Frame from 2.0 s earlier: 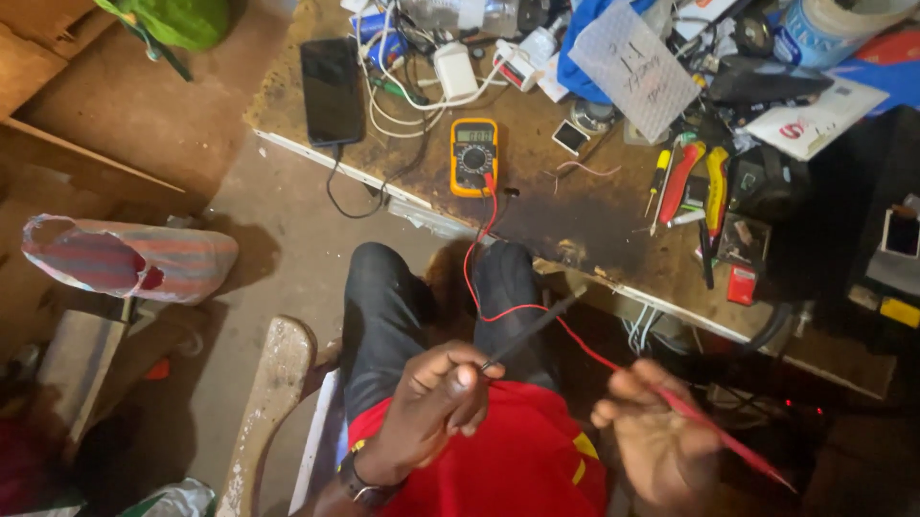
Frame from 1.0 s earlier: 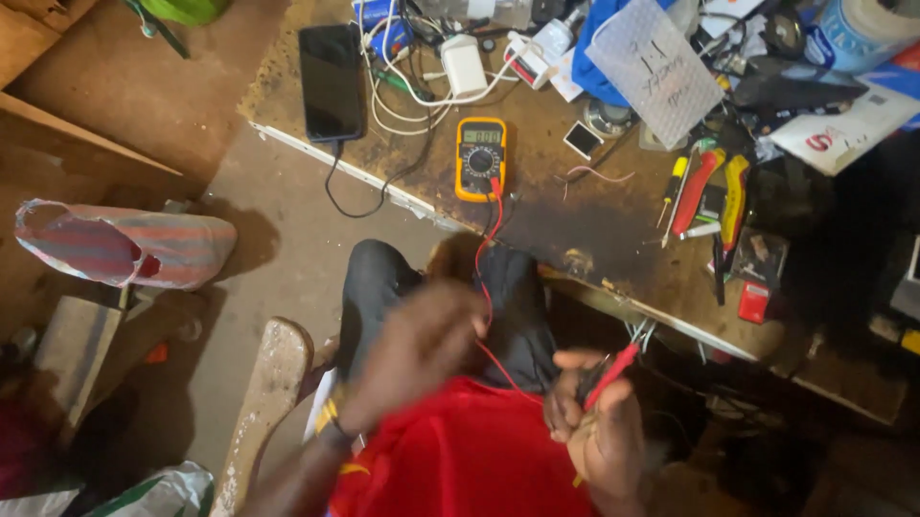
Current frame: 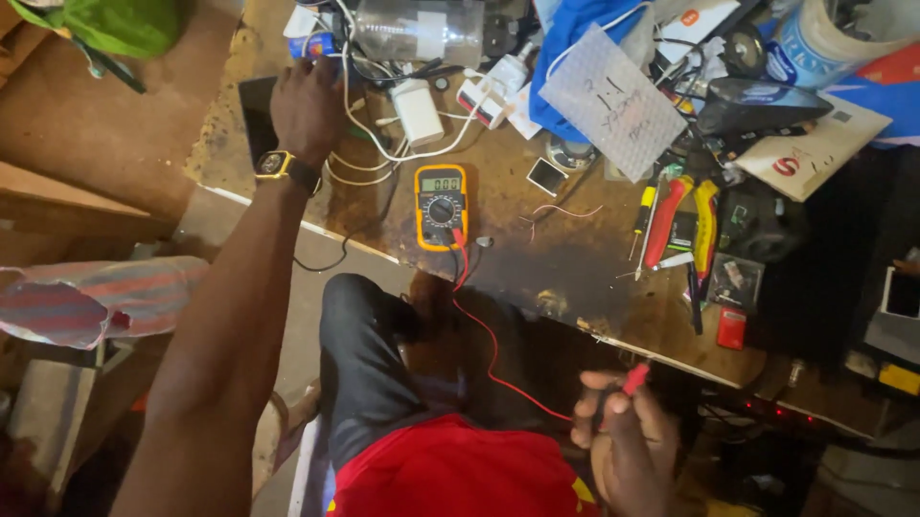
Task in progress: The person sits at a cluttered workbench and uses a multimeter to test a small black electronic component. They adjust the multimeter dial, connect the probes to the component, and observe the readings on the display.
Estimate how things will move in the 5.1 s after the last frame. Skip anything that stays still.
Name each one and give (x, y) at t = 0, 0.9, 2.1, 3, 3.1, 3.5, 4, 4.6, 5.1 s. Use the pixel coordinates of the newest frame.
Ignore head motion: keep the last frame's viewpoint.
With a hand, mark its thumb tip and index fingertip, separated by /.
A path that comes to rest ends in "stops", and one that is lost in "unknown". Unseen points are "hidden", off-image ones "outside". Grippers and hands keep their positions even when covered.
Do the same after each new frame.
red multimeter probe: (634, 381) (620, 396) (626, 408) (673, 393) (669, 400) (626, 400) (602, 352) (605, 400) (635, 408)
black multimeter probe: (604, 402) hidden hidden hidden hidden (606, 424) (574, 372) (570, 409) (610, 413)
small black battery with green label: (684, 230) (684, 230) (684, 230) (601, 288) (591, 295) (547, 326) (504, 323) (491, 364) (515, 424)
left hand: (345, 79)/(327, 61) (568, 456)/(568, 405) (596, 432)/(608, 403) (699, 241)/(718, 199) (713, 245)/(723, 224) (568, 338)/(550, 322) (500, 309)/(497, 294) (505, 381)/(480, 364) (512, 448)/(520, 402)
right hand: (623, 396)/(591, 379) (602, 424)/(593, 402) (616, 413)/(603, 394) (662, 393)/(630, 379) (659, 402)/(629, 381) (596, 394)/(612, 388) (575, 367)/(578, 349) (573, 413)/(570, 387) (601, 425)/(592, 397)

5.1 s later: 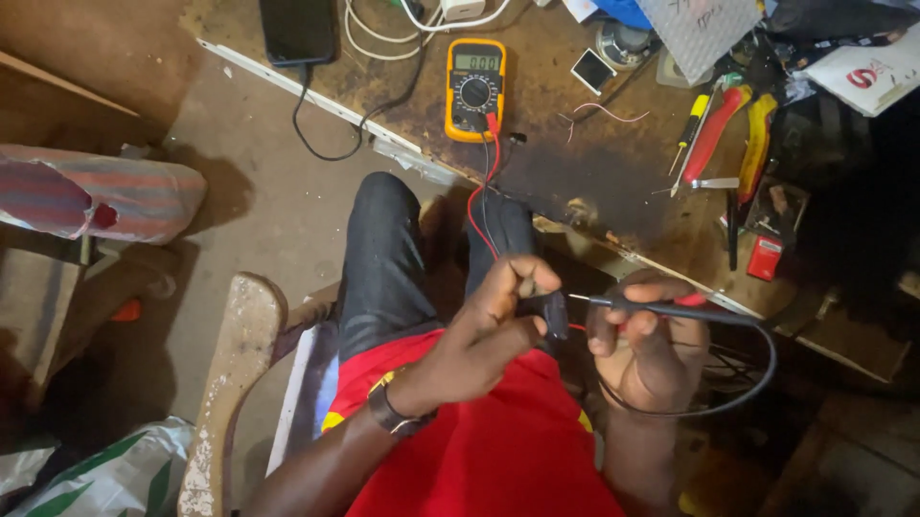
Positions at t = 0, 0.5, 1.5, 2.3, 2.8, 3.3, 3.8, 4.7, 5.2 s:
red multimeter probe: (684, 302) (659, 301) (644, 347) (647, 354) (620, 361) (595, 359) (613, 376) (621, 177) (585, 172)
black multimeter probe: (654, 307) (633, 312) (624, 351) (621, 356) (605, 370) (570, 365) (484, 318) (550, 117) (544, 102)
small black battery with green label: (548, 313) (532, 337) (532, 342) (522, 332) (526, 352) (513, 354) (498, 357) hidden hidden
left hand: (546, 333)/(559, 287) (529, 319)/(548, 308) (529, 325)/(524, 317) (519, 343)/(538, 332) (533, 359)/(536, 347) (526, 354)/(537, 343) (489, 343)/(504, 343) (550, 151)/(562, 146) (557, 126)/(564, 126)
right hand: (643, 318)/(634, 293) (626, 323)/(608, 303) (597, 356)/(586, 341) (596, 362)/(585, 345) (573, 375)/(562, 354) (547, 370)/(549, 333) (621, 360)/(601, 334) (607, 172)/(593, 167) (554, 167)/(561, 150)

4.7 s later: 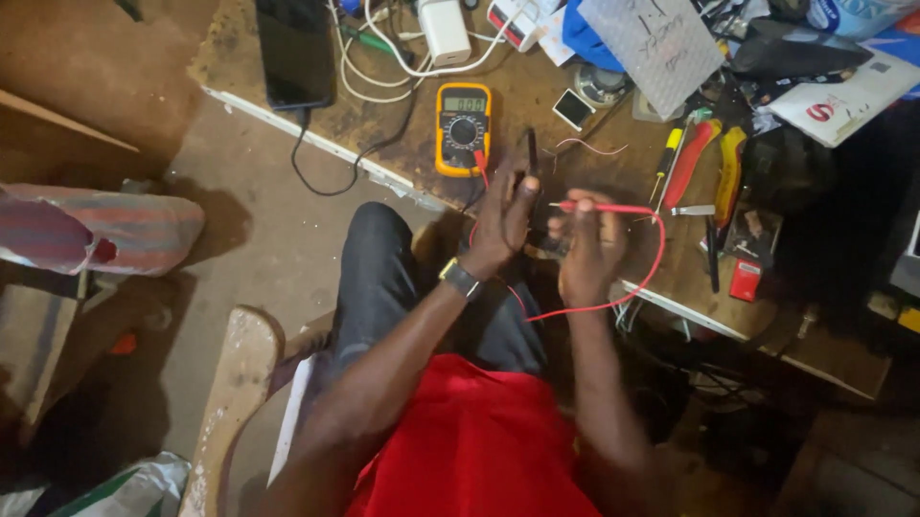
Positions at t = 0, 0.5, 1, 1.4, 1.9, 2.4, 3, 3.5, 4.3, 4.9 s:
red multimeter probe: (601, 208) (569, 203) (570, 204) (569, 204) (567, 206) (566, 205) (562, 207) (563, 208) (570, 213) (580, 213)
black multimeter probe: (532, 155) (526, 142) (520, 144) (505, 167) (505, 189) (507, 203) (510, 218) (509, 214) (511, 215) (513, 228)
left hand: (532, 187)/(544, 181) (538, 164)/(545, 163) (533, 171)/(524, 162) (530, 179)/(524, 160) (540, 193)/(530, 187) (541, 200)/(532, 197) (542, 204)/(536, 203) (540, 204)/(538, 203) (544, 200)/(542, 201) (543, 209)/(542, 206)
right hand: (587, 204)/(575, 200) (538, 199)/(545, 183) (531, 202)/(546, 193) (532, 202)/(543, 194) (538, 200)/(546, 192) (536, 200)/(547, 191) (532, 204)/(546, 193) (534, 201)/(547, 190) (545, 205)/(549, 193) (555, 207)/(553, 193)

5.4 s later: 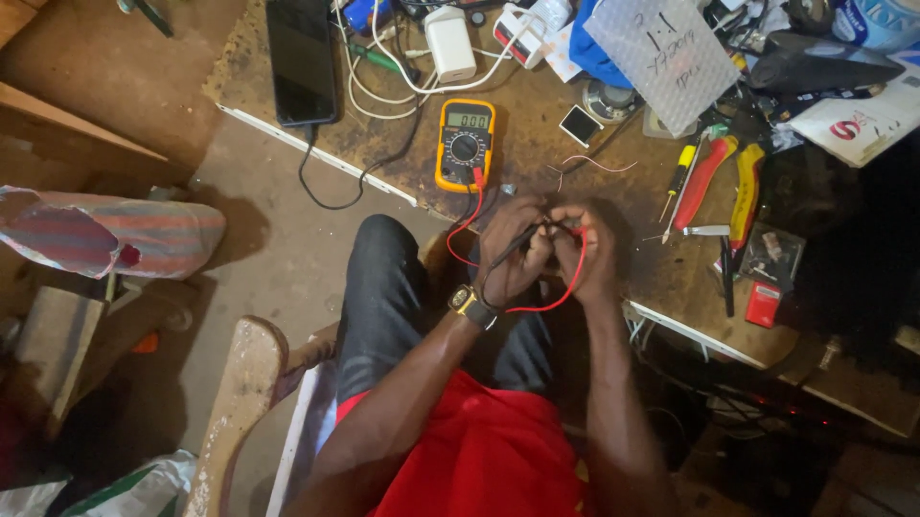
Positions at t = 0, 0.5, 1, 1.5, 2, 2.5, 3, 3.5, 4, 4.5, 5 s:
red multimeter probe: (579, 233) (608, 222) (603, 222) (599, 218) (599, 219) (600, 215) (601, 216) (602, 222) stops
right hand: (553, 229)/(552, 216) (628, 222)/(589, 204) (572, 219)/(565, 216) stops

